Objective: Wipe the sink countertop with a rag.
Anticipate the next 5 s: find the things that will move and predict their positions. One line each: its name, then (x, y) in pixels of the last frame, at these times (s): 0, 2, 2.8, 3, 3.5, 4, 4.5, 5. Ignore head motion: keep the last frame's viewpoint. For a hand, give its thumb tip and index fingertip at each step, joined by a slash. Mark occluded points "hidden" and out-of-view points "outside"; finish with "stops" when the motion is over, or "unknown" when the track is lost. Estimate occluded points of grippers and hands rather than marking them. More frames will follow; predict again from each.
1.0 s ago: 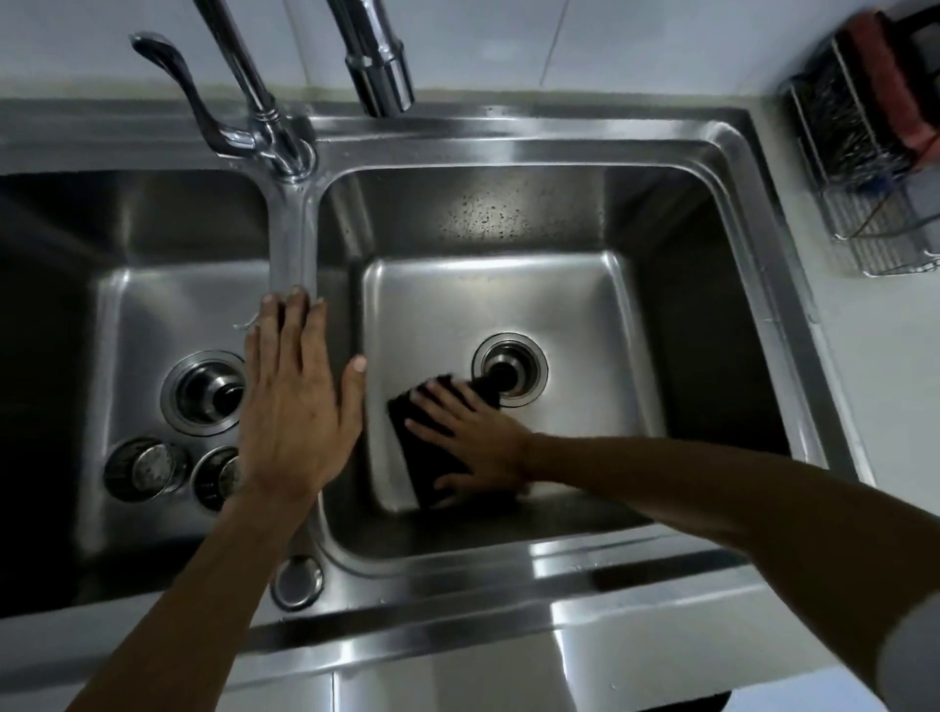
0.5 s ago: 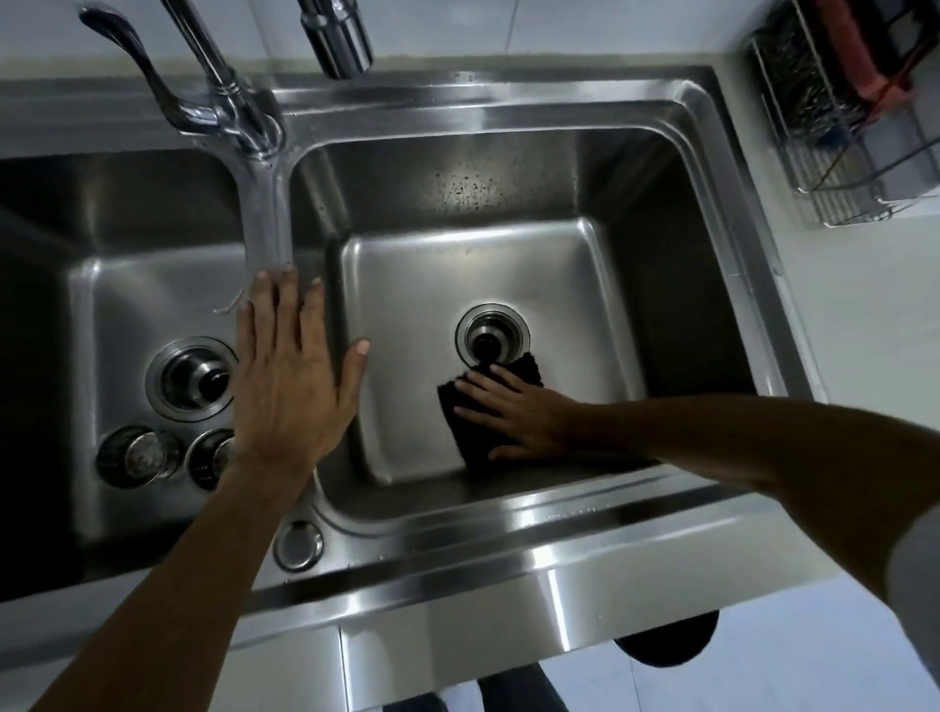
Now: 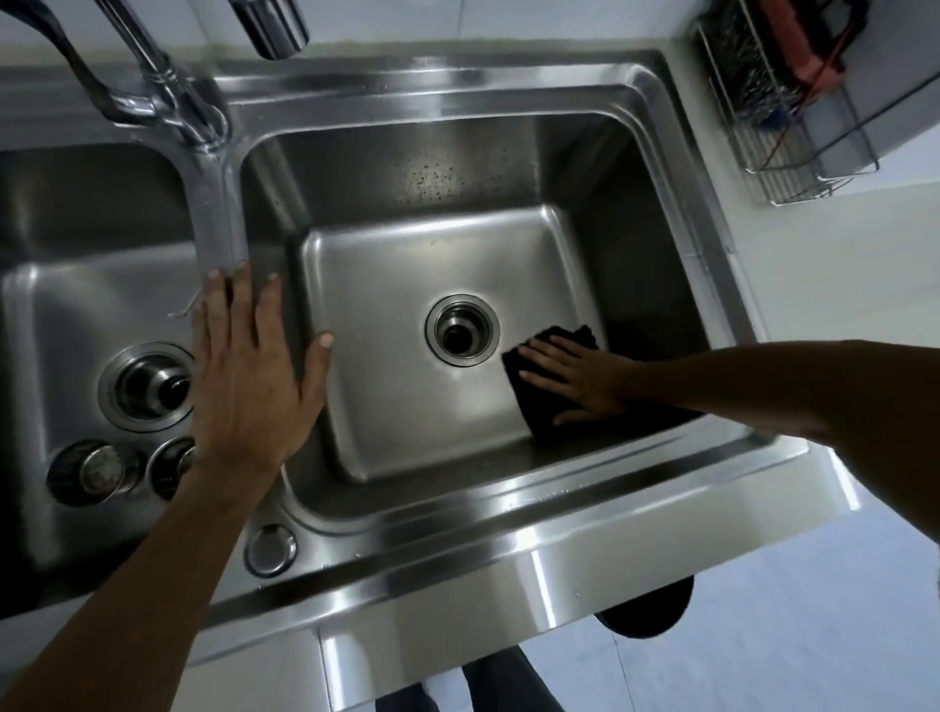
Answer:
black rag: (555, 382) (462, 425) (566, 276) (553, 270) (342, 284) (369, 338) (403, 429) (451, 410)
left hand: (323, 328)/(259, 276) (311, 325)/(264, 273) stops
right hand: (550, 415)/(520, 360) (431, 444)/(420, 435) (541, 314)/(544, 279) (532, 300)/(546, 254) (311, 313)/(313, 268) (350, 401)/(336, 351) (429, 452)/(388, 453) (476, 440)/(440, 434)

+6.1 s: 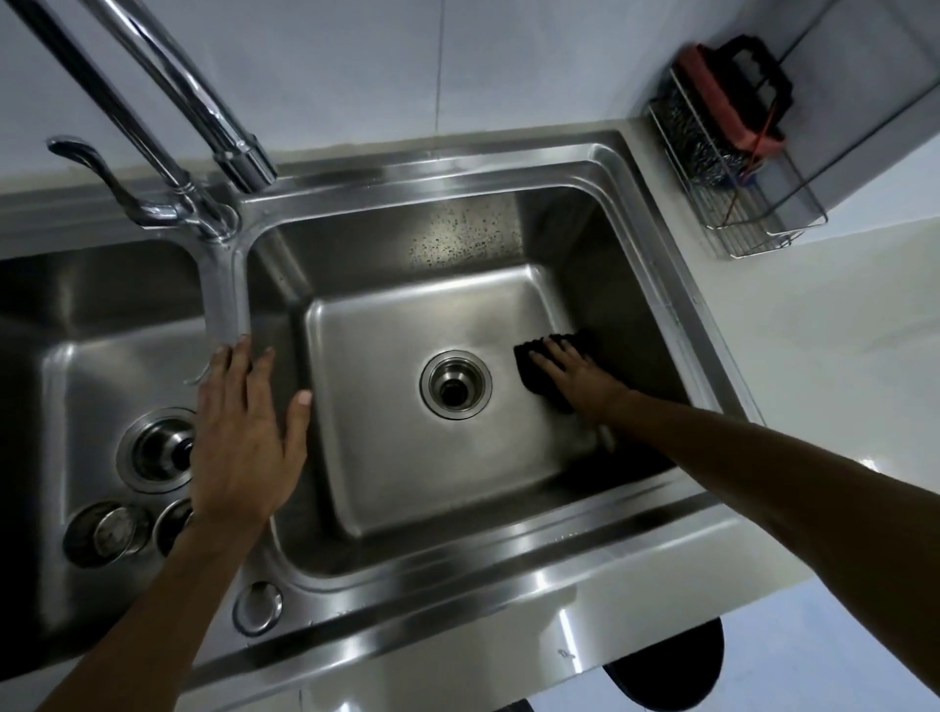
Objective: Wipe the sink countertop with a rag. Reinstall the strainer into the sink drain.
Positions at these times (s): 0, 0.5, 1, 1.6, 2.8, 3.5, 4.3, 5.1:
black rag: (551, 367) (544, 356) (582, 461) (712, 406) hidden outside outside hidden
left hand: (302, 391)/(259, 353) (295, 387)/(258, 354) (306, 400)/(266, 367) (579, 428)/(553, 317) outside outside outside outside
right hand: (572, 388)/(538, 347) (558, 370)/(529, 334) (571, 449)/(562, 430) (621, 396)/(613, 352) outside outside (435, 437)/(456, 335) (133, 581)/(112, 527)

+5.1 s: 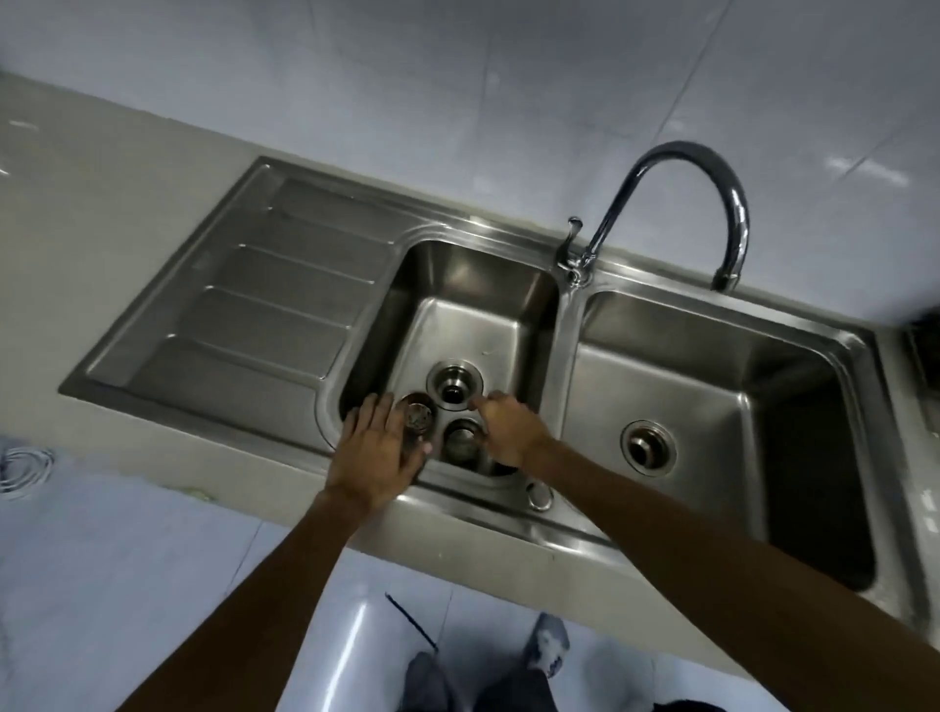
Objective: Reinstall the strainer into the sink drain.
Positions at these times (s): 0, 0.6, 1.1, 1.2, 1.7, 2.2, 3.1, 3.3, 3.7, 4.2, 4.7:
metal sink strainer basket: (463, 440) (453, 435) (450, 374) (449, 377) (446, 383) stops
metal sink strainer basket: (417, 414) (417, 414) (417, 414) (417, 414) (417, 414) (417, 414) (600, 370) (666, 402) (661, 435) (639, 445) (637, 445)
left hand: (429, 438)/(401, 401) (420, 433)/(394, 398) (421, 433)/(394, 391) (421, 432)/(394, 390) (421, 433)/(395, 393) (420, 434)/(394, 394) (536, 442)/(506, 388) (614, 464)/(584, 413) (616, 482)/(583, 421) stops
right hand: (478, 441)/(473, 408) (450, 447)/(453, 412) (448, 401)/(444, 355) (450, 403)/(444, 359) (454, 405)/(440, 368) (431, 435)/(404, 378) (599, 401)/(597, 343) (659, 425)/(666, 377) (654, 461)/(663, 419) (645, 465)/(637, 430) (646, 464)/(638, 425)

